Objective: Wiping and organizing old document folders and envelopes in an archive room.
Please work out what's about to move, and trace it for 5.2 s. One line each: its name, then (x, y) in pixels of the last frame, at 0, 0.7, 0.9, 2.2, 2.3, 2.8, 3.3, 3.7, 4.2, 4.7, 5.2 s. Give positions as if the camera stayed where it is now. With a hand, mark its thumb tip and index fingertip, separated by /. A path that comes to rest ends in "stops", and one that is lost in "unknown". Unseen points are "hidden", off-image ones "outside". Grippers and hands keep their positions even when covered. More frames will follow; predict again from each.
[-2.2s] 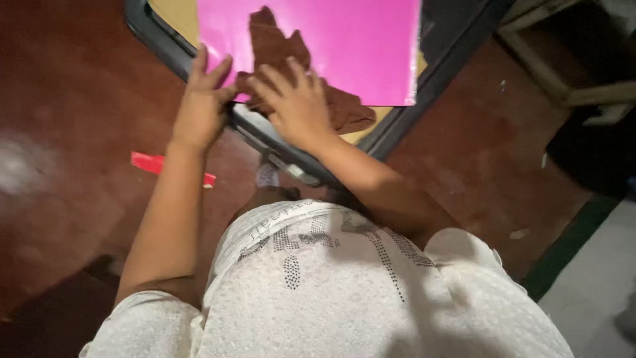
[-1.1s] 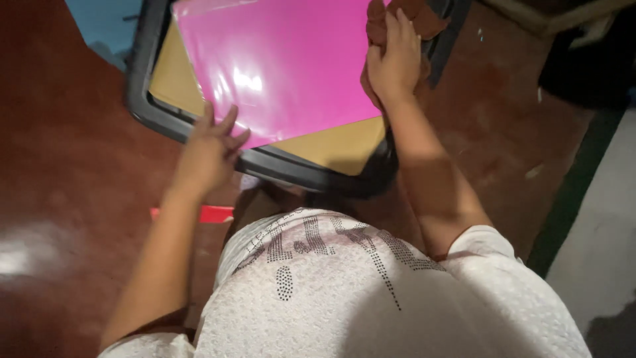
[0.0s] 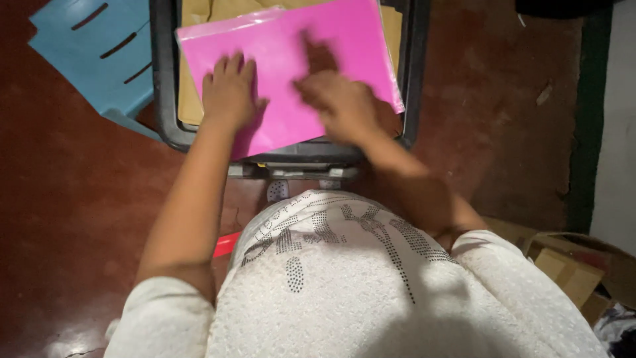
brown cloth: (343, 87) (375, 106) (410, 99) (315, 58) (271, 85) (359, 53) (426, 81) (584, 65) (452, 28) (390, 67) (388, 64)
glossy pink folder: (290, 78) (294, 77) hidden (330, 63) (327, 59) (324, 68) (330, 69) (344, 35) (316, 42) (299, 46) (295, 30)
left hand: (267, 99)/(251, 57) (271, 39)/(260, 32) unknown
right hand: (314, 102)/(297, 82) (355, 125)/(359, 94) (407, 78)/(423, 56) (285, 69)/(269, 58) (266, 111)/(232, 105) (331, 65)/(322, 49) (432, 76)/(430, 48) (573, 70)/outside (434, 42)/outside (378, 91)/(391, 58) (382, 70)/(401, 49)

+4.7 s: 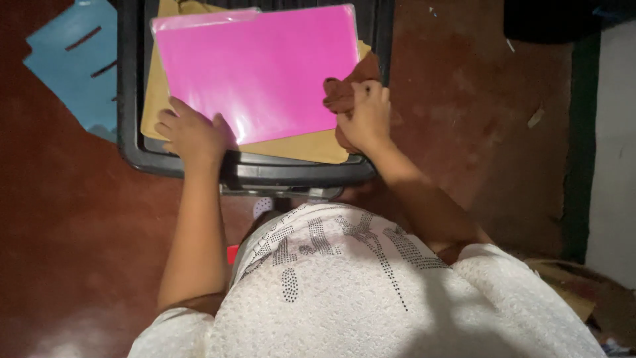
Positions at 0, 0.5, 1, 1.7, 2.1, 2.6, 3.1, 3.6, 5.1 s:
brown cloth: (353, 94) (349, 92) (346, 38) outside outside (339, 94) (237, 110) (333, 106) (301, 37)
glossy pink folder: (258, 75) (252, 61) outside outside outside stops
manila envelope with string: (283, 147) (283, 147) (283, 147) (283, 147) (283, 147) (286, 100) (277, 107) (281, 103) (296, 101)
left hand: (220, 121)/(171, 103) (162, 90)/(154, 81) outside outside outside (178, 89)/(151, 67) (160, 103)/(142, 93) (171, 106)/(149, 84) (189, 71)/outside
right hand: (342, 117)/(354, 86) (343, 98)/(360, 78) (350, 9)/outside outside outside (363, 64)/(365, 60) (231, 113)/(234, 94) (322, 100)/(340, 79) (297, 41)/(284, 13)

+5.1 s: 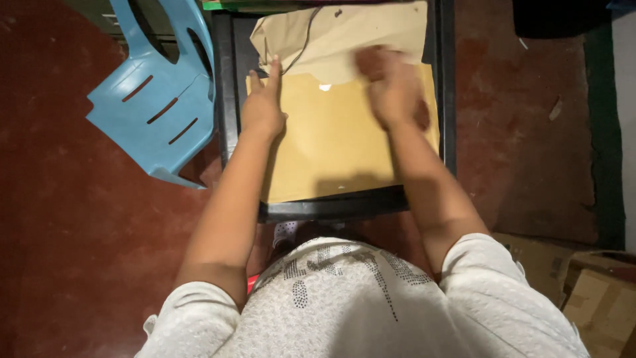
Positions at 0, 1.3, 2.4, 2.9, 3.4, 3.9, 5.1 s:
brown cloth: (388, 80) (352, 40) (317, 158) (446, 146) (455, 133) (461, 143) (478, 101)
manila envelope with string: (343, 124) (342, 126) (347, 133) (335, 144) (342, 148) (337, 140) (360, 111)
left hand: (277, 118)/(275, 57) (284, 118)/(261, 56) (277, 117)/(237, 72) (264, 135)/(246, 109) (266, 116)/(251, 91) (251, 108)/(259, 84) (258, 101)/(268, 81)
right hand: (383, 84)/(372, 61) (348, 39)/(339, 12) (292, 170)/(283, 137) (446, 139)/(468, 125) (453, 129)/(480, 100) (467, 137)/(493, 114) (494, 104)/(536, 85)

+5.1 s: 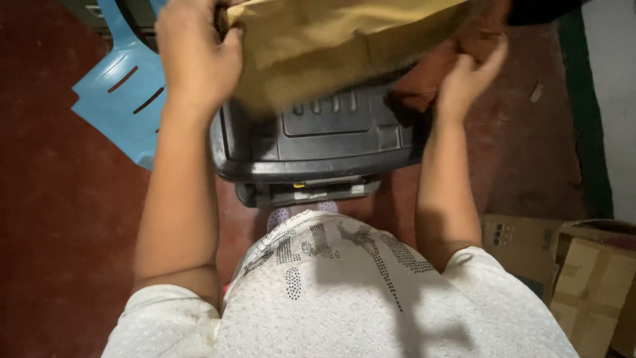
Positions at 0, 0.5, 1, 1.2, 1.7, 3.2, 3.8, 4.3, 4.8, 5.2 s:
brown cloth: (452, 62) (482, 119) (318, 113) (385, 69) (297, 81) (458, 85) (369, 135) stops
manila envelope with string: (333, 45) (338, 100) (337, 96) (335, 95) (337, 96) (332, 51) (310, 58) (311, 59) (315, 63) (322, 70)
left hand: (235, 39)/(243, 15) (287, 139)/(286, 138) (277, 152)/(272, 127) (275, 152)/(263, 108) (273, 144)/(260, 109) (322, 74)/(325, 68) (296, 17)/(309, 2) (305, 29)/(322, 2) (328, 37)/(349, 9) (340, 41)/(364, 14)
right hand: (467, 64)/(504, 40) (497, 101)/(508, 77) (305, 127)/(285, 101) (377, 66)/(370, 57) (289, 88)/(264, 74) (449, 105)/(473, 81) (338, 93)/(343, 71) (347, 88)/(348, 89) (349, 85)/(347, 82) (404, 49)/(405, 44)

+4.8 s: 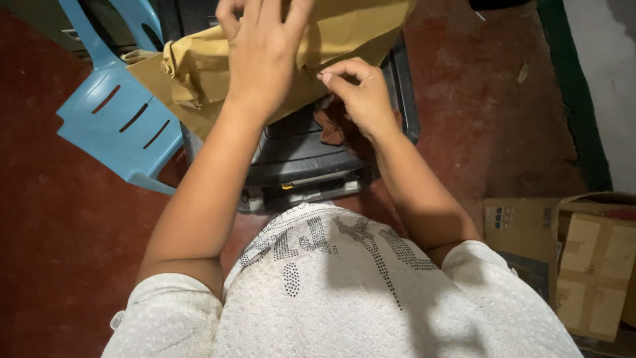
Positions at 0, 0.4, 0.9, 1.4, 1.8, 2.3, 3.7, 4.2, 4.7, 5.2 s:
brown cloth: (346, 125) (346, 125) (346, 125) (346, 125) (346, 125) (346, 125) (346, 125) (346, 125) (346, 125) (356, 112)
manila envelope with string: (283, 58) (289, 63) (296, 60) (285, 28) (286, 32) (325, 47) outside outside outside outside
left hand: (292, 29)/outside (304, 32)/(324, 1) (329, 43)/(316, 37) outside outside (269, 35)/(254, 21) outside outside (281, 31)/outside (335, 49)/outside
right hand: (323, 77)/(320, 74) (370, 33)/(371, 28) outside (406, 58)/(417, 71) (357, 88)/(350, 56) (397, 72)/(403, 47) outside outside (313, 55)/(298, 15) (347, 115)/(349, 101)

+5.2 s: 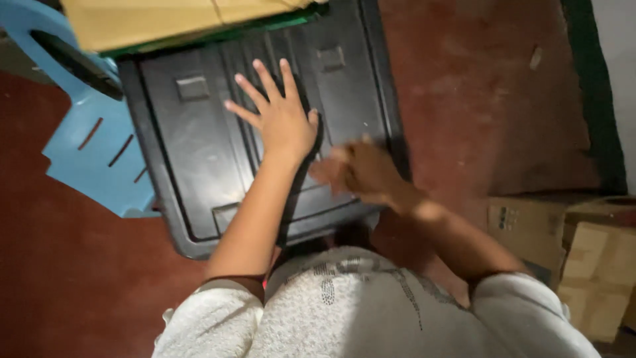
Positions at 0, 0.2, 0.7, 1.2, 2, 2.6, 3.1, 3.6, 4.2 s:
brown cloth: (343, 171) (376, 125) (424, 92) (244, 96) (226, 94) (196, 41) (178, 12) (179, 25) (217, 54)
bundle of folders with red cover marked 1981: hidden hidden hidden hidden hidden hidden (111, 6) (129, 14) (191, 34)
left hand: (315, 112)/(282, 63) (349, 126)/(328, 73) (430, 116)/(427, 55) (255, 117)/(231, 83) (185, 75)/(144, 41) (176, 41)/(110, 7) (122, 3)/outside (139, 18)/(128, 11) (235, 68)/(225, 63)
right hand: (333, 178)/(335, 161) (400, 132)/(381, 99) (456, 110)/(440, 66) (272, 154)/(244, 94) (210, 100)/(204, 56) (216, 57)/outside (174, 17)/outside (174, 41)/outside (220, 61)/(206, 20)

